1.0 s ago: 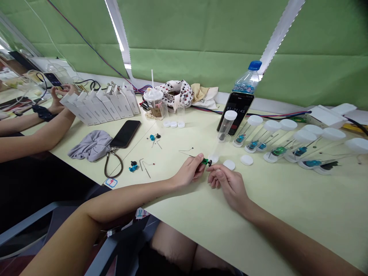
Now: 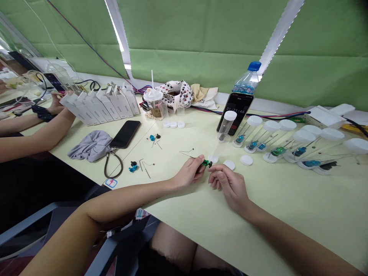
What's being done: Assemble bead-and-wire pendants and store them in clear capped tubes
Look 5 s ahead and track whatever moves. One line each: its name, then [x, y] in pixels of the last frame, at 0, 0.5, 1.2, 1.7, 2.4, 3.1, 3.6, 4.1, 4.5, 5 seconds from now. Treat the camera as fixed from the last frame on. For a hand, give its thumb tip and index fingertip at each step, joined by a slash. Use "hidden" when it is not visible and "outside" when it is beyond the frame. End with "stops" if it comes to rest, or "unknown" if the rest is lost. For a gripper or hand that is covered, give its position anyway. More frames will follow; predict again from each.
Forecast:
right hand: [218, 173]/[210, 173] [218, 175]/[209, 172] [217, 173]/[208, 160] [214, 170]/[206, 164] [211, 175]/[206, 170] [211, 176]/[207, 166] [212, 172]/[207, 158] [209, 175]/[204, 167] [210, 177]/[205, 170] [212, 176]/[205, 165]

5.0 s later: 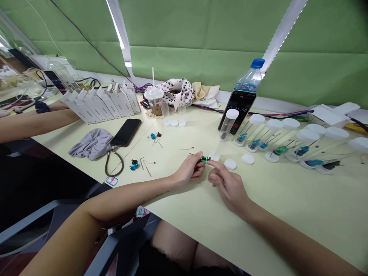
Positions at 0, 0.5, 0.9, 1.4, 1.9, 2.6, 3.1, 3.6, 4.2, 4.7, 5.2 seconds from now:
green bead-and-wire pendant: [205, 159] [204, 159] [206, 160] [211, 166] [213, 167] [211, 166] [215, 177] [229, 144] [233, 140] [228, 149] [235, 145]
left hand: [204, 151]/[195, 169] [203, 151]/[194, 168] [205, 152]/[195, 170] [207, 157]/[199, 178] [213, 163]/[209, 178] [212, 163]/[215, 169] [219, 178]/[218, 184] [210, 158]/[211, 162] [231, 156]/[223, 134] [230, 160]/[222, 133] [228, 160]/[229, 139]
right hand: [213, 175]/[206, 163] [212, 173]/[208, 156] [211, 171]/[211, 159] [214, 170]/[212, 167] [215, 171]/[212, 168] [236, 162]/[228, 157] [231, 170]/[228, 172] [270, 125]/[273, 124] [256, 127]/[247, 125] [249, 135]/[236, 138] unknown

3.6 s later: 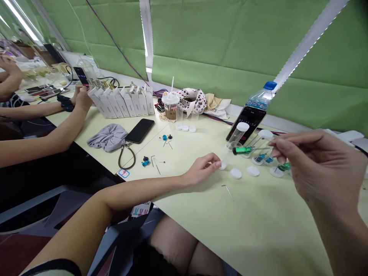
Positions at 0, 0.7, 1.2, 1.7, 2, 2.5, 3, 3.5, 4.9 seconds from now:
green bead-and-wire pendant: [243, 151] [246, 149] [240, 156] [246, 154] [250, 152] [264, 160] hidden hidden hidden
small metal hex key: [229, 192] [229, 192] [229, 192] [229, 192] [229, 192] [229, 192] [229, 192] [229, 192] [242, 149]
left hand: [222, 163]/[220, 167] [241, 164]/[234, 144] [239, 168]/[233, 143] [237, 167]/[240, 148] [235, 162]/[233, 144] [236, 164]/[235, 149] [236, 167]/[237, 151] [237, 165]/[236, 152] [236, 165]/[233, 150]
right hand: [282, 139]/[285, 138] [269, 140]/[260, 138] [261, 146]/[249, 148] unknown

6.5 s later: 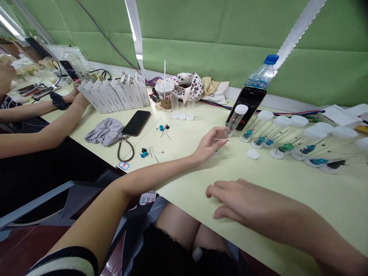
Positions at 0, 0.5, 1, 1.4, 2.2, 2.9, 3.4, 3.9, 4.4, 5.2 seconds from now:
green bead-and-wire pendant: hidden hidden [214, 151] [213, 153] [214, 153] hidden hidden hidden [218, 123] [220, 125]
clear plastic tube: [220, 136] [220, 136] [218, 141] [218, 142] [217, 146] hidden hidden [217, 134] [222, 116] [223, 117]
white tube cap: [197, 254] [198, 240] [214, 198] [238, 134] [223, 135] [224, 124] [221, 127] [221, 121] [226, 105] [229, 104]
left hand: [227, 141]/[229, 132] [224, 139]/[228, 131] [221, 137]/[228, 136] [221, 139]/[224, 144] [211, 131]/[229, 149] [231, 134]/[224, 150] [233, 140]/[220, 152] [226, 132]/[224, 131] [222, 129]/[221, 123] [220, 136]/[214, 123]
right hand: [220, 209]/[220, 209] [198, 247]/[191, 237] unknown

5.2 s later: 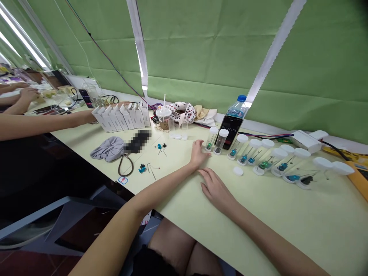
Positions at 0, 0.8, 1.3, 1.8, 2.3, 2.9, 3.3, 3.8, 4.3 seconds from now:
blue bead with wire: [159, 146] [161, 145] [174, 154] [191, 164] [212, 177] stops
small black knob: [164, 145] [166, 145] [192, 155] [205, 164] [220, 175] [220, 175] [220, 175] [223, 176] [227, 177]
small metal hex key: [165, 153] [166, 153] [177, 160] [192, 169] [217, 182] stops
clear plastic tube: [185, 130] [185, 130] [185, 130] [185, 130] [185, 128] [196, 145] [196, 150] [193, 152] [193, 152]
left hand: [211, 155]/[205, 143] [173, 149]/[172, 147] [195, 158]/[200, 157] [220, 179]/[226, 177] [195, 137]/[188, 128] [202, 148]/[198, 142] [201, 156]/[200, 149] [211, 174]/[212, 165] [214, 181]/[213, 176]
right hand: [205, 183]/[198, 172] [205, 183]/[196, 177] [205, 183]/[196, 178] [223, 181]/[216, 176] [231, 171]/[226, 166] [227, 166]/[222, 163] [222, 166]/[217, 167] [223, 178]/[222, 179] [219, 179]/[214, 173]

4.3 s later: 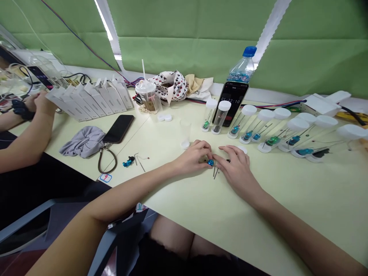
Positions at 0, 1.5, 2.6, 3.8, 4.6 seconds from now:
blue bead with wire: [211, 163] [210, 165] [215, 170] [209, 161] [209, 158]
small black knob: [228, 161] hidden [231, 169] hidden hidden
small metal hex key: [215, 172] [215, 172] [215, 172] [215, 172] [222, 176]
left hand: [212, 167]/[212, 162] [211, 169]/[211, 166] [216, 174]/[218, 171] [212, 166]/[210, 161] [213, 171]/[213, 150]
right hand: [218, 163]/[212, 158] [232, 165]/[225, 164] [236, 166]/[233, 172] [232, 169]/[228, 170] [234, 172]/[228, 178]

